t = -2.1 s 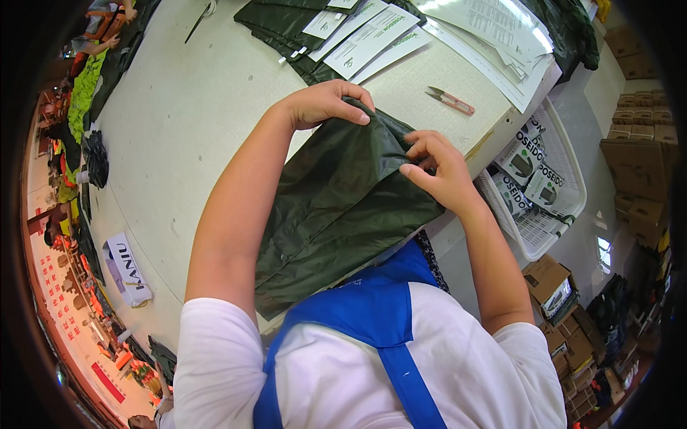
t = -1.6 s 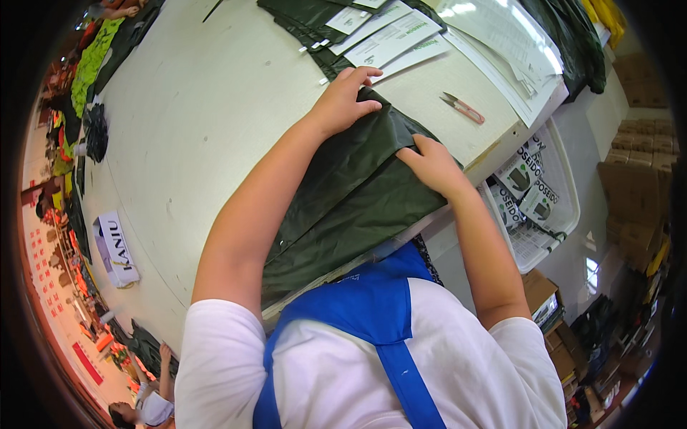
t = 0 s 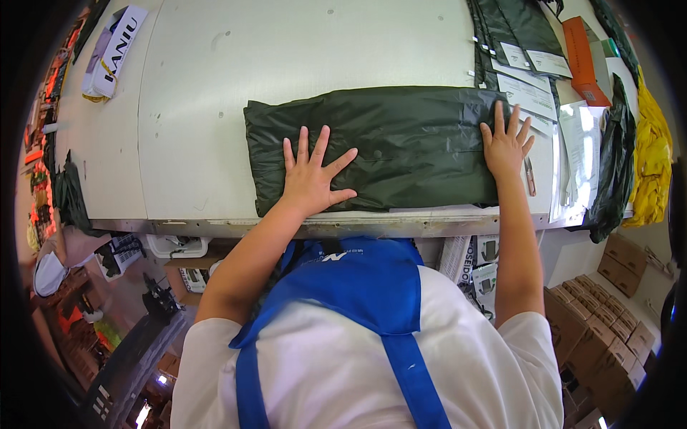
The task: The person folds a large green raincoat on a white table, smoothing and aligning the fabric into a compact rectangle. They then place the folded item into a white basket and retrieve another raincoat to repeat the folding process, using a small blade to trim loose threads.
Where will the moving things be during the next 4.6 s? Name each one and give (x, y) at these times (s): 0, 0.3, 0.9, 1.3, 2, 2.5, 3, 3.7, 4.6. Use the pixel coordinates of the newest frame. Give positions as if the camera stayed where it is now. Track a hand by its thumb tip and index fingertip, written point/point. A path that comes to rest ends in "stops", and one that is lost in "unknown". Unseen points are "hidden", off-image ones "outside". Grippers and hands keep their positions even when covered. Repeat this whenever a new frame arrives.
dark green raincoat: (376, 148) (383, 149) (491, 138) (463, 135) (458, 147) (426, 128) (421, 126) (414, 143) (391, 143)
left hand: (353, 194)/(355, 152) (310, 177)/(298, 141) (463, 201)/(475, 141) (400, 171)/(385, 126) (388, 131)/(391, 126) (404, 170)/(405, 161) (370, 148)/(377, 148) (379, 184)/(375, 165) (373, 203)/(379, 179)
right hand: (489, 126)/(502, 105) (396, 139)/(406, 114) (449, 146)/(430, 123) (461, 221)/(456, 204) (500, 187)/(497, 175) (415, 214)/(415, 190) (487, 138)/(459, 136) (461, 155)/(452, 157) (421, 215)/(429, 174)

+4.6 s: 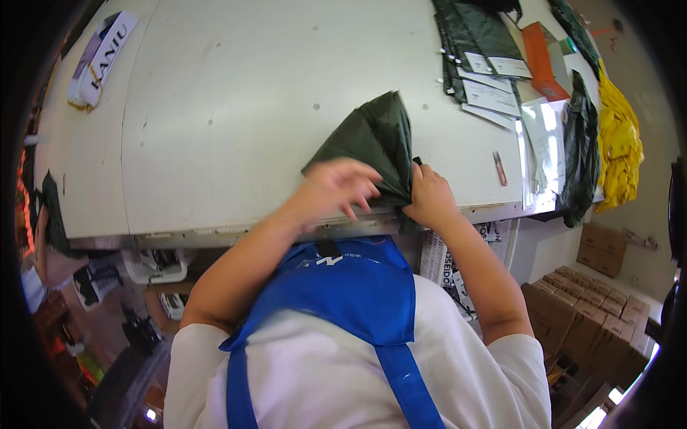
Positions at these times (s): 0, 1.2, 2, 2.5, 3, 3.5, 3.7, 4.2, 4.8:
dark green raincoat: (374, 145) (445, 180) (419, 143) (406, 155) (397, 161) (396, 177) (398, 201) (403, 169) (380, 173)
green storage pouch with printed label: hidden (419, 74) (340, 136) (335, 127) (348, 92) (330, 101) (364, 97) (410, 83) (371, 105)
left hand: (366, 194)/(368, 173) (407, 77)/(398, 78) (331, 186)/(300, 164) (332, 185)/(339, 178) (313, 149)/(339, 124) (384, 135)/(384, 130) (402, 166)/(411, 157) (349, 159)/(356, 130) (367, 161)/(353, 135)
right hand: (406, 209)/(410, 171) (461, 237)/(468, 206) (431, 182)/(426, 162) (434, 198)/(428, 172) (429, 195)/(427, 174) (403, 186)/(409, 164) (401, 168)/(406, 166) (417, 141)/(414, 125) (417, 138)/(418, 135)

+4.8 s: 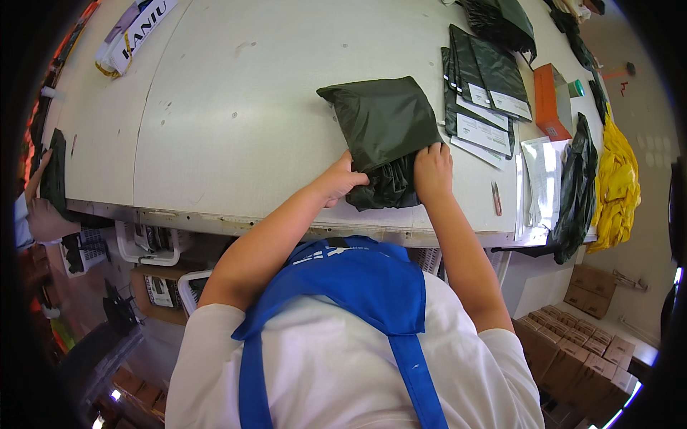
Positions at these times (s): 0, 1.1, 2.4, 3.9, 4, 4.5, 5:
dark green raincoat: (384, 188) (365, 205) (383, 221) (351, 183) (345, 124) (358, 179) (376, 184)
green storage pouch with printed label: (384, 123) (376, 137) (365, 143) (389, 156) (393, 166) (390, 190) (408, 195)
left hand: (375, 174)/(364, 150) (344, 202)/(351, 174) (418, 188)/(418, 187) (359, 128)/(367, 100) (366, 166)/(375, 136) (363, 162)/(350, 150) (363, 163)/(360, 156)
right hand: (423, 160)/(424, 157) (356, 146)/(359, 126) (378, 177)/(377, 158) (375, 119)/(383, 101) (386, 128)/(400, 118) (367, 142)/(366, 115) (391, 152)/(390, 136)

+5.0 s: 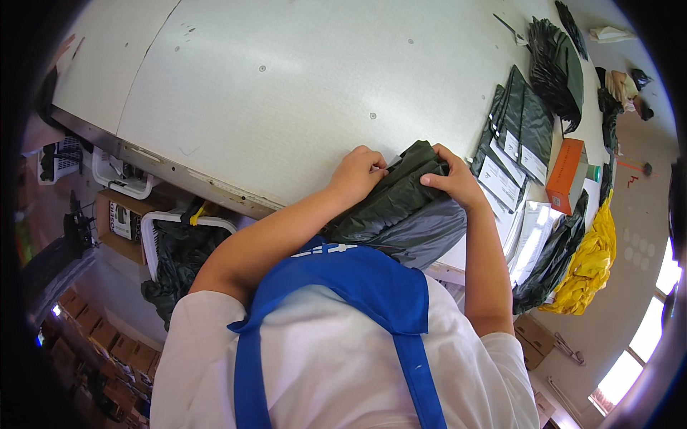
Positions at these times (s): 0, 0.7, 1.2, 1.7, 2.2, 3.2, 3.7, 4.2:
dark green raincoat: (386, 198) (397, 186) (384, 186) (395, 201) (405, 204) (402, 207) (393, 208) (399, 206)
green storage pouch with printed label: (413, 220) (416, 219) (416, 216) (416, 224) (422, 232) (422, 232) (415, 234) (416, 235)
left hand: (382, 173)/(381, 163) (403, 174)/(400, 172) (353, 146)/(346, 134) (395, 178)/(393, 174) (398, 182)/(397, 179) (405, 179)/(416, 181) (397, 200)/(395, 195) (388, 191)/(389, 187)
right hand: (420, 179)/(422, 158) (467, 164)/(472, 151) (484, 224)/(501, 225) (419, 174)/(419, 148) (431, 187)/(433, 168) (434, 196)/(438, 175) (427, 196)/(433, 173) (443, 195)/(443, 173)

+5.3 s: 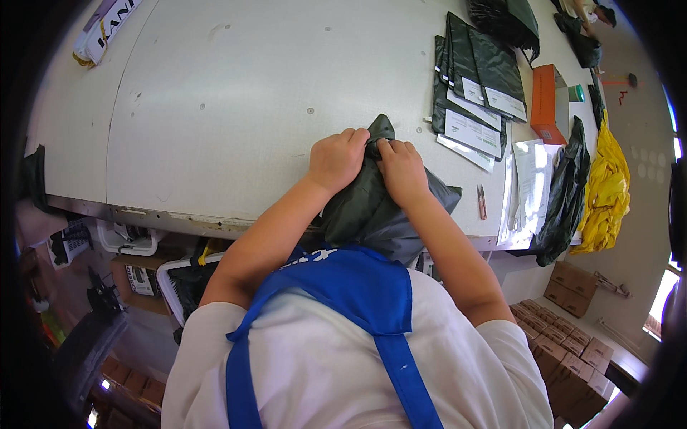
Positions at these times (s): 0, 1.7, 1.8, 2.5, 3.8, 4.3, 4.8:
dark green raincoat: (360, 198) (375, 162) (373, 160) hidden hidden hidden hidden
green storage pouch with printed label: (389, 204) (403, 176) (401, 174) (391, 168) (385, 180) (382, 178) (386, 164)
left hand: (360, 145)/(363, 139) (336, 191)/(332, 189) (337, 191)/(332, 188) (333, 169)/(330, 153) (353, 169)/(354, 163) (351, 167)/(350, 161) (326, 220)/(346, 193)
right hand: (384, 159)/(382, 145) (352, 205)/(345, 179) (352, 203)/(344, 177) (338, 198)/(357, 142) (337, 231)/(334, 225) (353, 190)/(355, 185) (361, 160)/(364, 155)

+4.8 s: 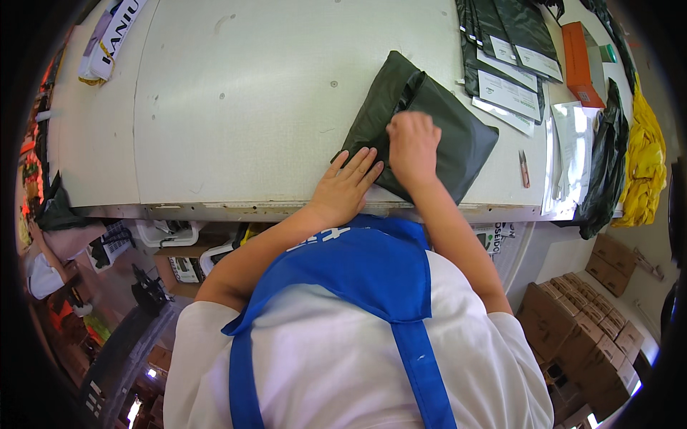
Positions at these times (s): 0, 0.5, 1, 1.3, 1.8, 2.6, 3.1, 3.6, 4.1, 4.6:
green storage pouch with printed label: (421, 131) (419, 141) (411, 174) (414, 165) (410, 164) (496, 268) (500, 274) hidden hidden hidden
dark green raincoat: hidden hidden hidden hidden hidden hidden hidden (259, 286) (259, 286) (232, 305)
left hand: (362, 194)/(381, 164) (371, 116)/(362, 97) (403, 137)/(385, 100) (400, 124)/(380, 101) (399, 127)/(382, 110) (491, 320)/(511, 288) (413, 236)/(419, 214) (322, 254)/(312, 248) (290, 236)/(274, 239) (272, 294)/(266, 282)
right hand: (392, 128)/(395, 123) (420, 82)/(435, 73) (416, 124)/(425, 98) (400, 175)/(404, 157) (418, 134)/(422, 134) (508, 305)/(520, 296) (497, 310)/(499, 313) (421, 230)/(420, 216) (371, 249)/(371, 240) (257, 250)/(275, 256)

